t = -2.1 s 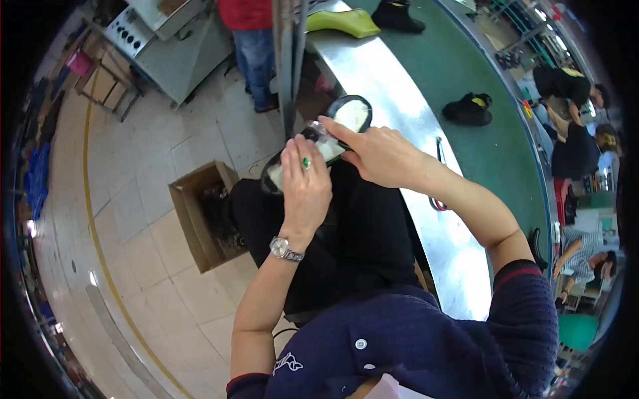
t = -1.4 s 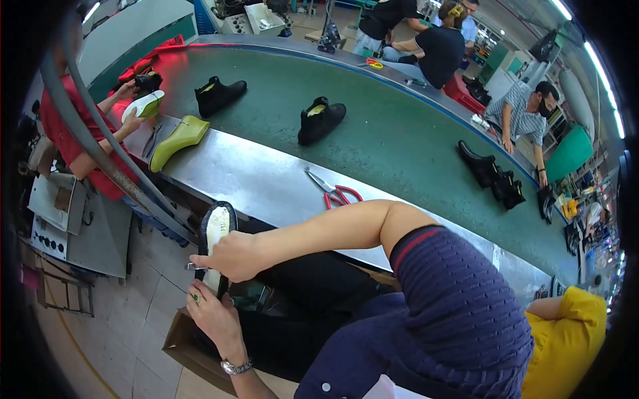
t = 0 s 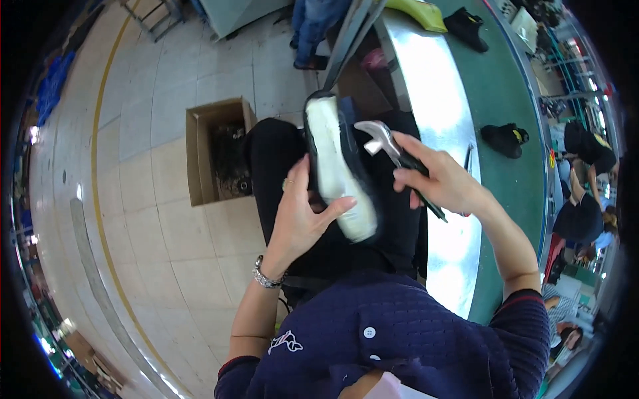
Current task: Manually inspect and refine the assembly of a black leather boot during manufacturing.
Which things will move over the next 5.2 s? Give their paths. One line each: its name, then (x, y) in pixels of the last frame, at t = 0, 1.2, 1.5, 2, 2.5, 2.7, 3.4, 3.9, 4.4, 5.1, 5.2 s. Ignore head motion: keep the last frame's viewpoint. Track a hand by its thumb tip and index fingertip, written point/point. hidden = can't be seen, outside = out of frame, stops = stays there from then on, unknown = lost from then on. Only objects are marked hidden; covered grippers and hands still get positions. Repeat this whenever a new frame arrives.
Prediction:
black leather ankle boot: (337, 168) (334, 162) (331, 163) (334, 160) (336, 163) (339, 162) (326, 172) (326, 171) (321, 166) (331, 166) (331, 164)
green-handled lasting pliers: (401, 160) (357, 201) (364, 191) (323, 175) (349, 126) (355, 122) (333, 118) (335, 103) (323, 126) (356, 191) (355, 188)
left hand: (352, 200)/(314, 158) (312, 159)/(319, 140) (319, 164)/(313, 140) (340, 189)/(314, 140) (313, 142)/(319, 129) (329, 139)/(325, 121) (330, 153)/(320, 126) (332, 155)/(322, 122) (323, 172)/(313, 138) (288, 182)/(321, 170) (298, 178)/(314, 159)
right hand: (401, 176)/(391, 137) (372, 216)/(342, 179) (384, 211)/(350, 161) (353, 180)/(306, 152) (390, 127)/(329, 111) (385, 129)/(336, 101) (359, 132)/(317, 100) (344, 131)/(315, 90) (349, 145)/(308, 114) (378, 192)/(328, 203) (376, 180)/(324, 198)

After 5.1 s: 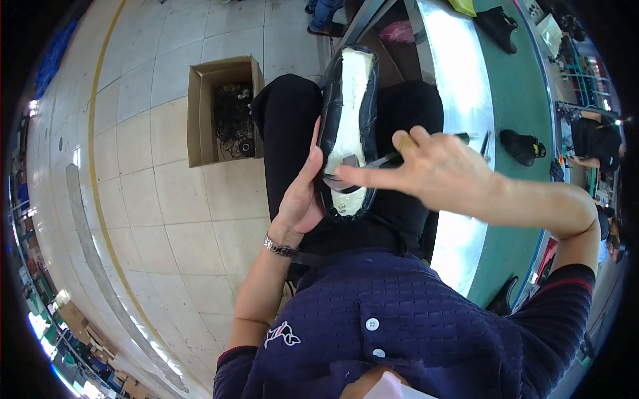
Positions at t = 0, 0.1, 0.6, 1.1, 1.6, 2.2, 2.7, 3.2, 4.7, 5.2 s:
black leather ankle boot: (349, 132) (352, 130) (354, 125) (349, 129) (356, 129) (350, 127) (345, 136) (369, 138) (356, 174) (385, 190)
green-handled lasting pliers: (379, 163) (379, 159) (356, 155) (321, 196) (361, 184) (338, 188) (373, 61) (434, 183) (394, 211) (423, 228)
left hand: (301, 145)/(338, 135) (315, 142)/(332, 122) (359, 169)/(335, 128) (356, 198)/(354, 164) (369, 204)/(366, 173) (366, 202)/(359, 177) (351, 136)/(338, 107) (372, 206)/(340, 115) (358, 145)/(346, 137) (390, 151)/(386, 160)
right hand: (402, 167)/(347, 172) (402, 153)/(345, 167) (390, 157)/(331, 129) (390, 189)/(314, 171) (389, 182)/(339, 156) (391, 184)/(340, 166) (394, 75)/(364, 40) (425, 188)/(422, 178) (386, 223)/(401, 223) (408, 206)/(405, 220)

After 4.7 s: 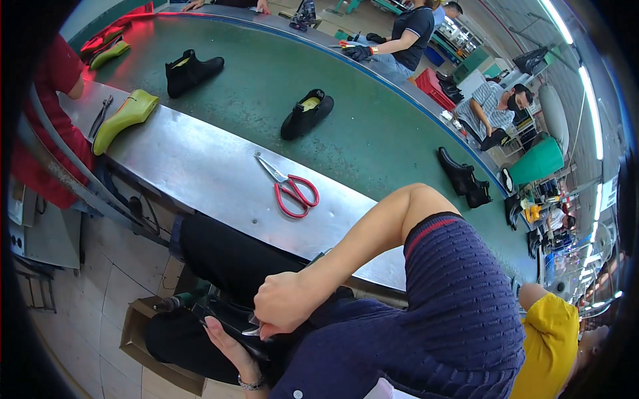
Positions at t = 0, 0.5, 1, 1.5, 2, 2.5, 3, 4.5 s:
green-handled lasting pliers: (262, 324) (266, 324) (248, 319) (246, 320) (259, 323) (248, 325) (273, 251) (288, 273)
left hand: (204, 319)/(204, 309) (209, 311)/(221, 306) (207, 310)/(222, 309) (193, 303)/(206, 293) (185, 301)/(196, 288) (203, 313)/(219, 310) (192, 303)/(208, 301) (194, 301)/(208, 296)
right hand: (264, 340)/(279, 317) (255, 321)/(274, 318) (259, 325)/(257, 302) (240, 321)/(259, 308) (269, 329)/(272, 309) (242, 325)/(268, 319) (280, 251)/(271, 239) (203, 292)/(225, 293)

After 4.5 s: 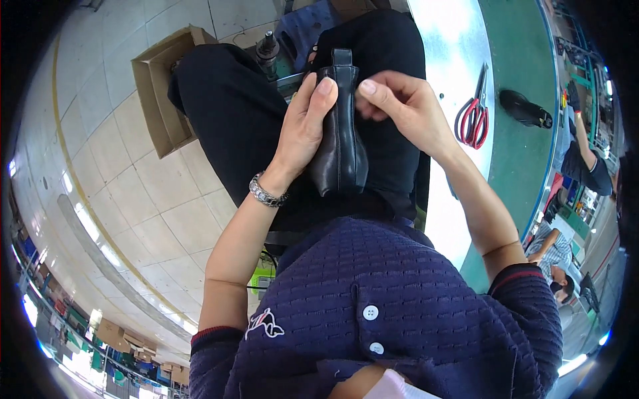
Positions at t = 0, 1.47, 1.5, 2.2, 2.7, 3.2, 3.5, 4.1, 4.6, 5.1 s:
black leather ankle boot: (339, 130) (349, 200) (349, 200) (340, 98) (343, 193) (343, 139) (340, 135) (343, 139) (351, 159) (356, 116)
left hand: (328, 80)/(338, 93) (359, 214)/(341, 189) (361, 215)/(341, 190) (364, 220)/(343, 196) (380, 201)/(348, 166) (378, 211)/(314, 128) (370, 214)/(316, 124) (363, 202)/(322, 135) (362, 217)/(326, 142) (294, 92)/(361, 102)
right hand: (360, 87)/(358, 111) (319, 182)/(334, 162) (317, 181)/(333, 162) (308, 187)/(337, 170) (292, 165)/(322, 153) (376, 55)/(344, 44) (361, 86)/(337, 77) (358, 97)/(339, 87) (366, 134)/(368, 118) (397, 244)/(389, 242)

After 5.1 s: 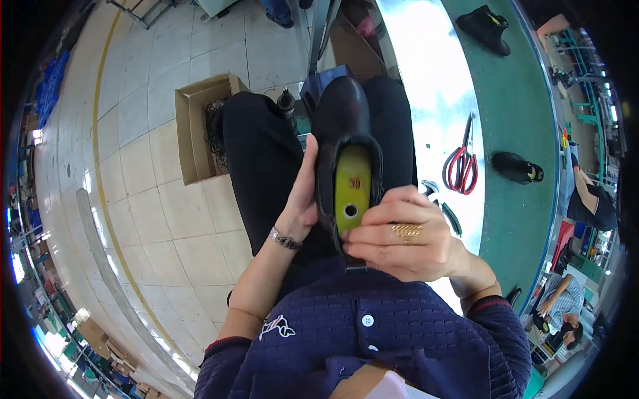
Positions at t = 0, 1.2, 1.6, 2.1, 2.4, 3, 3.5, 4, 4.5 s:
black leather ankle boot: (346, 160) (433, 166) (503, 239) (517, 248) stops
black leather ankle boot: (517, 168) (517, 168) (517, 168) (517, 168) (519, 174) (490, 197) (343, 179) (343, 136) (343, 141)
left hand: (303, 140)/(357, 153) (416, 169)/(403, 117) (376, 147)/(381, 131) (392, 154)/(397, 140) (356, 154)/(360, 138) (425, 219)/(479, 137) (337, 231)/(318, 148) (350, 202)/(321, 122) (345, 208)/(320, 123)
right hand: (366, 257)/(355, 249) (470, 130)/(453, 121) (505, 272)/(496, 259) (511, 241)/(505, 245) (508, 162)/(516, 169) (564, 168)/(546, 186) (352, 120)/(369, 148) (370, 168)/(373, 120) (377, 194)/(369, 150)

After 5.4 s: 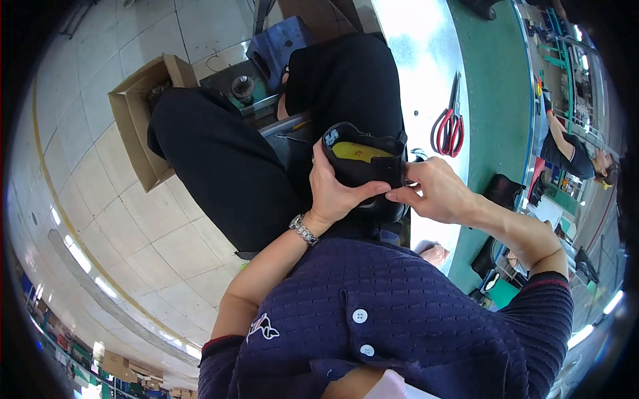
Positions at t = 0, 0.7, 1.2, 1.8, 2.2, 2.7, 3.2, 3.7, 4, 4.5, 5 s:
black leather ankle boot: (364, 168) (308, 156) (317, 164) (314, 163) (320, 181) (324, 188) (314, 161) (314, 157) (308, 139) (254, 154) (279, 140)
green-handled lasting pliers: (419, 157) (419, 157) (419, 157) (416, 194) (386, 216) (380, 212) (386, 211) (389, 199) (380, 188) (417, 173) (381, 120)
left hand: (386, 188)/(338, 138) (340, 240)/(282, 137) (351, 149)/(317, 106) (336, 138)/(314, 113) (337, 157)/(304, 119) (349, 158)/(328, 156) (305, 121)/(302, 151) (310, 127)/(308, 118) (332, 222)/(287, 122) (244, 158)/(240, 134) (268, 100)/(235, 82)
right hand: (392, 195)/(416, 195) (351, 213)/(341, 158) (369, 215)/(369, 179) (417, 204)/(401, 191) (376, 200)/(384, 228) (374, 219)/(406, 224) (367, 189)/(385, 225) (362, 191)/(395, 215) (352, 179)/(368, 194) (398, 173)/(398, 169) (390, 146)/(364, 83)

